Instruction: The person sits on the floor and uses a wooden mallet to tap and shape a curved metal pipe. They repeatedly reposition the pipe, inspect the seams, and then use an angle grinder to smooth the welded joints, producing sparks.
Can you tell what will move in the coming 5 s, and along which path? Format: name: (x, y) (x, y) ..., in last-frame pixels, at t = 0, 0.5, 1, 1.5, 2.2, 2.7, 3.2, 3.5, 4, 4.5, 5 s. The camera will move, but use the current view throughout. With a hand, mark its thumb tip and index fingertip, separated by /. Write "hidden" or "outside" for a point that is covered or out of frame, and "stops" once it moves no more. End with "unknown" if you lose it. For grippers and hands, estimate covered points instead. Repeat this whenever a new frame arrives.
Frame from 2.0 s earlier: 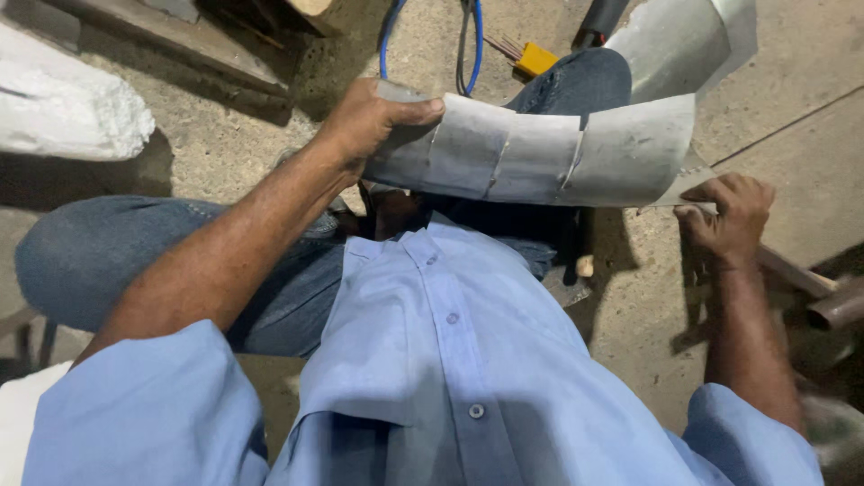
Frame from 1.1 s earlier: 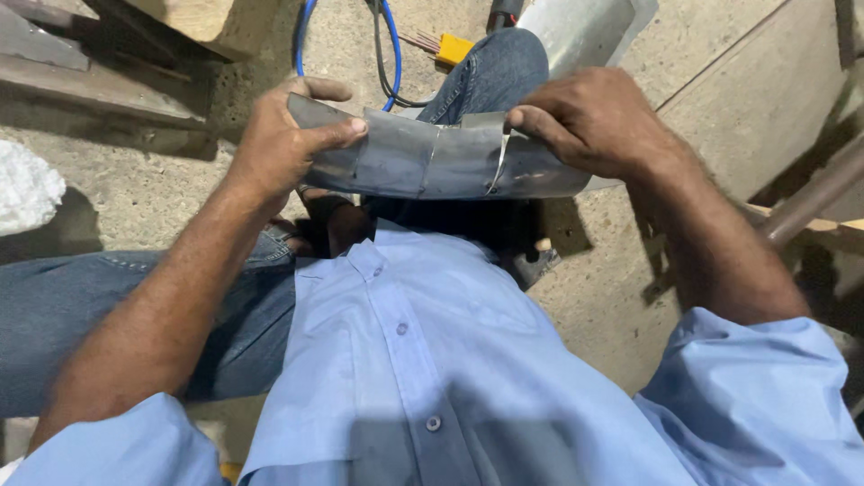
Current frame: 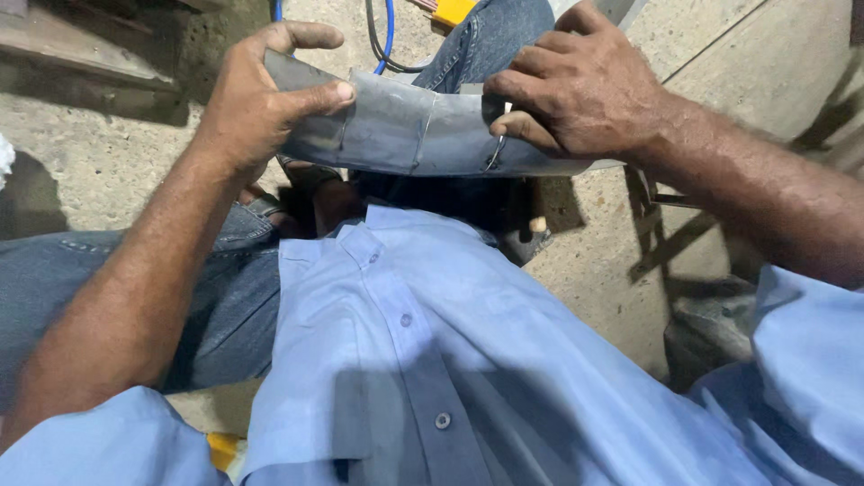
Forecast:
curved welded sheet-metal pipe section: (452, 132) (449, 131) (461, 109) (442, 77) (445, 85) (445, 59) (452, 58) (434, 89) (451, 128) (465, 138) (473, 122)
left hand: (349, 98)/(337, 41) (362, 97)/(349, 28) (343, 49)/(331, 25) (319, 16)/(328, 19) (312, 43)/(311, 27) (273, 16)/(291, 15) (286, 55)/(295, 49) (339, 65)/(328, 81) (371, 141)/(329, 160) (384, 144)/(347, 155) (406, 109)/(366, 107)
right hand: (501, 128)/(501, 87) (499, 170)/(519, 116) (480, 69)/(483, 52) (461, 2)/outside (586, 3)/outside (617, 93)/(643, 46) (615, 77)/(625, 32) (608, 95)/(618, 46) (598, 114)/(615, 109) (607, 132)/(616, 126) (610, 123)/(624, 113)

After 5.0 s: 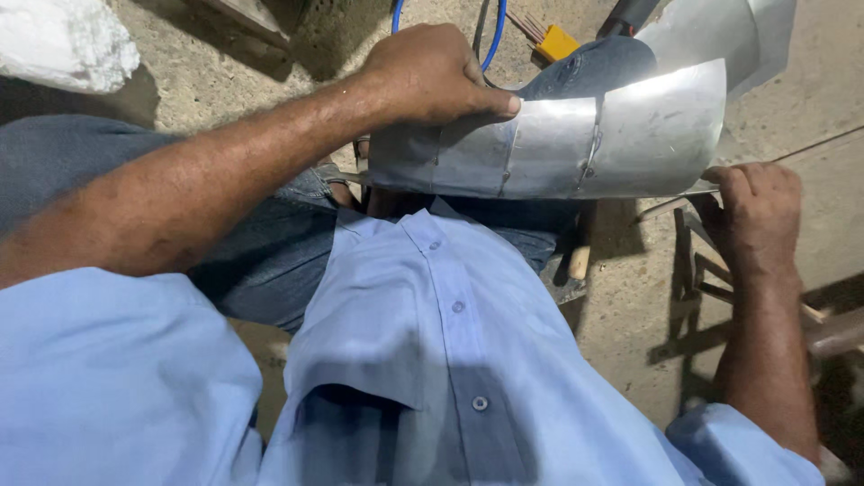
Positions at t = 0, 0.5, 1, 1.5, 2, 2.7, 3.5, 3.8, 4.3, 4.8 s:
curved welded sheet-metal pipe section: (560, 149) (567, 140) (549, 119) (588, 117) (554, 147) (548, 157) (575, 142) (529, 80) outside hidden
left hand: (509, 113)/(468, 102) (520, 81)/(473, 95) (491, 56)/(451, 83) (518, 67)/(484, 65) (481, 180)/(470, 172) (471, 183)/(465, 185) (490, 197)/(465, 178) (479, 24)/outside outside unknown
right hand: (695, 192)/(713, 186) (703, 185)/(709, 175) (708, 176)/(715, 154) (741, 176)/(738, 172) (654, 202)/(655, 186) (654, 206)/(655, 185) (674, 190)/(674, 185) (681, 147)/(700, 135) (699, 113)/(720, 109) outside

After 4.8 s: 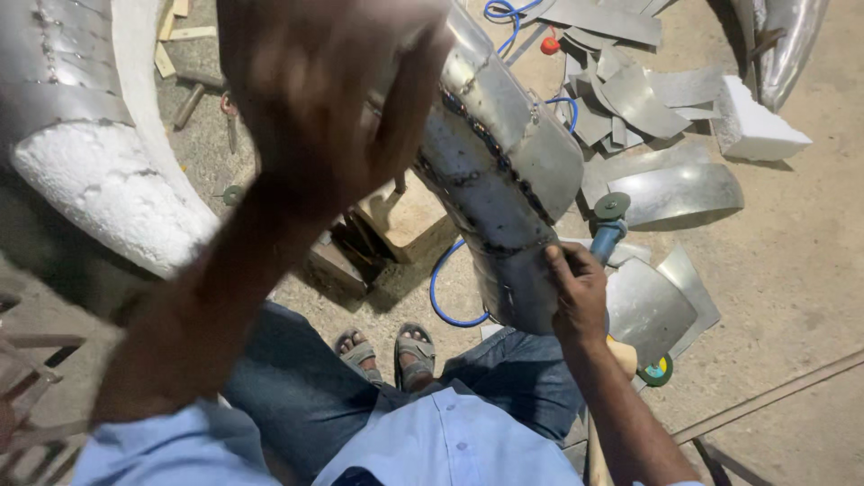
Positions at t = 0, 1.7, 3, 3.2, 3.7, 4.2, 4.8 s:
curved welded sheet-metal pipe section: (489, 162) (368, 120) (443, 176) (413, 132) (356, 163) (370, 177) (369, 180)
left hand: (420, 112)/(411, 102) (358, 226)/(408, 230) (384, 310)/(382, 305) (280, 215)/(281, 187) (228, 168)/(244, 154) (267, 167)/(283, 160) (270, 199)/(274, 178)
right hand: (552, 250)/(549, 247) outside (500, 37)/(509, 13) (537, 8)/outside (471, 141)/(470, 132) (463, 162)/(463, 160) (464, 164)/(464, 162)

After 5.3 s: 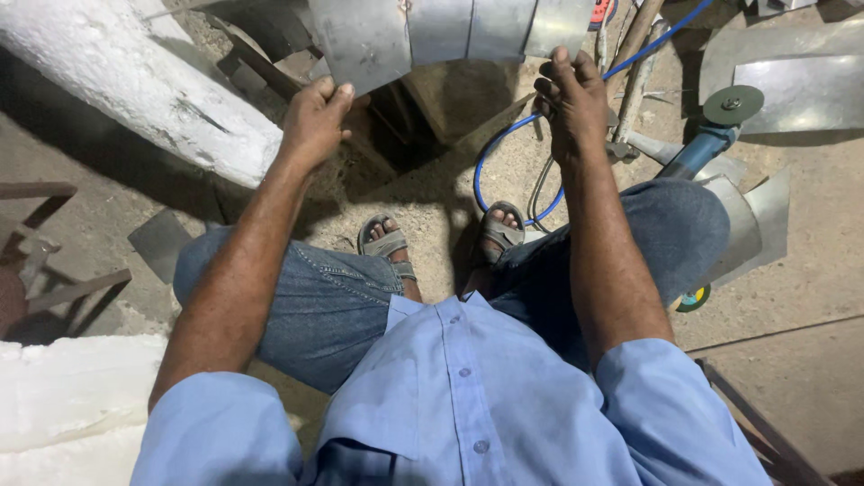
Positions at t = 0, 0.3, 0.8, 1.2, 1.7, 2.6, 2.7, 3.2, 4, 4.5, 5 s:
curved welded sheet-metal pipe section: (425, 30) (417, 23) (427, 26) (422, 29) (426, 47) (424, 54) (423, 57) (422, 63) (425, 35) stops
left hand: (350, 85)/(354, 89) (348, 84)/(341, 101) (367, 111)/(367, 113) (359, 106)/(352, 119) (367, 106)/(337, 136) (345, 78)/(332, 106) (347, 76)/(339, 96) (353, 75)/(348, 85) (352, 87)/(342, 113) (352, 85)/(351, 99) (350, 83)/(347, 96)
right hand: (556, 43)/(553, 50) (542, 44)/(545, 55) (554, 37)/(552, 47) (551, 44)/(548, 52) (508, 82)/(498, 75) (487, 76)/(477, 62) (502, 62)/(473, 58) (485, 42)/(468, 53) (483, 49)/(460, 68) (482, 60)/(467, 75) (484, 65)/(472, 76)

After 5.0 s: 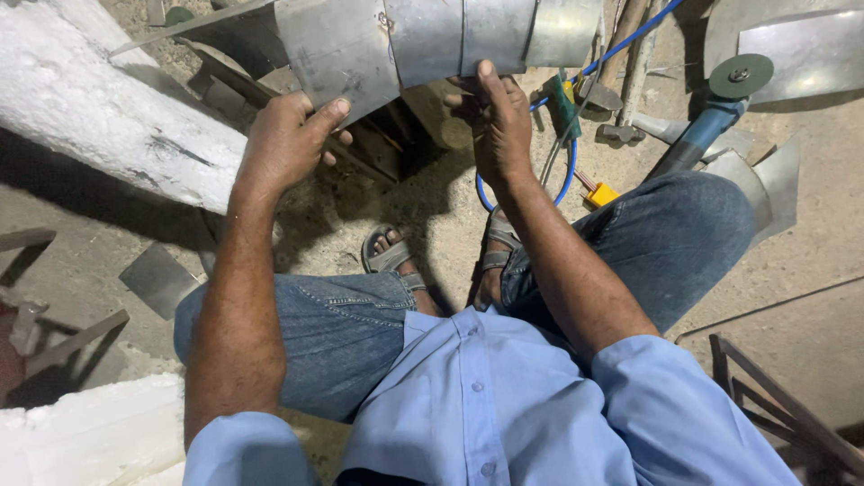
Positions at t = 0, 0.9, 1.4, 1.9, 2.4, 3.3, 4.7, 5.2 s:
curved welded sheet-metal pipe section: (416, 40) (413, 36) (415, 38) (414, 40) (414, 42) (410, 42) (412, 26) (421, 8)
left hand: (345, 103)/(341, 115) (345, 105)/(340, 117) (345, 106)/(343, 116) (339, 94)/(340, 125) (340, 92)/(347, 109) (338, 92)/(345, 108) (341, 86)/(345, 109) (329, 5)/outside
right hand: (488, 69)/(473, 80) (480, 75)/(470, 79) (479, 77)/(466, 81) (479, 77)/(465, 83) (478, 77)/(464, 80) (462, 84)/(455, 79) (466, 71)/(451, 80) (472, 40)/(458, 50)

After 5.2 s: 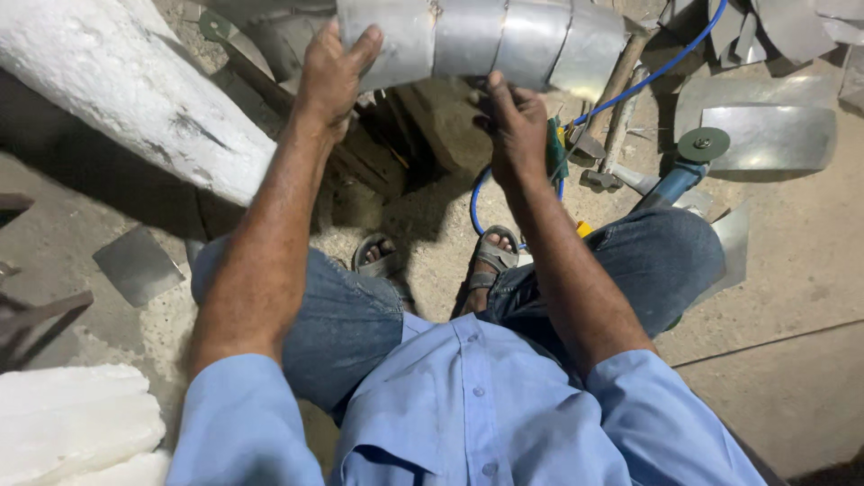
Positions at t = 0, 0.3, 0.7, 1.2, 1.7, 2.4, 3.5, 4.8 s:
curved welded sheet-metal pipe section: (456, 38) (555, 46) (447, 45) (424, 50) (397, 64) (378, 59) (392, 130) (411, 133)
right hand: (496, 70)/(480, 79) (522, 47)/(515, 52) (481, 85)/(468, 87) (459, 94)/(450, 104) (439, 104)/(434, 113) (433, 105)/(423, 117) (452, 133)/(446, 137) (486, 120)/(471, 136)

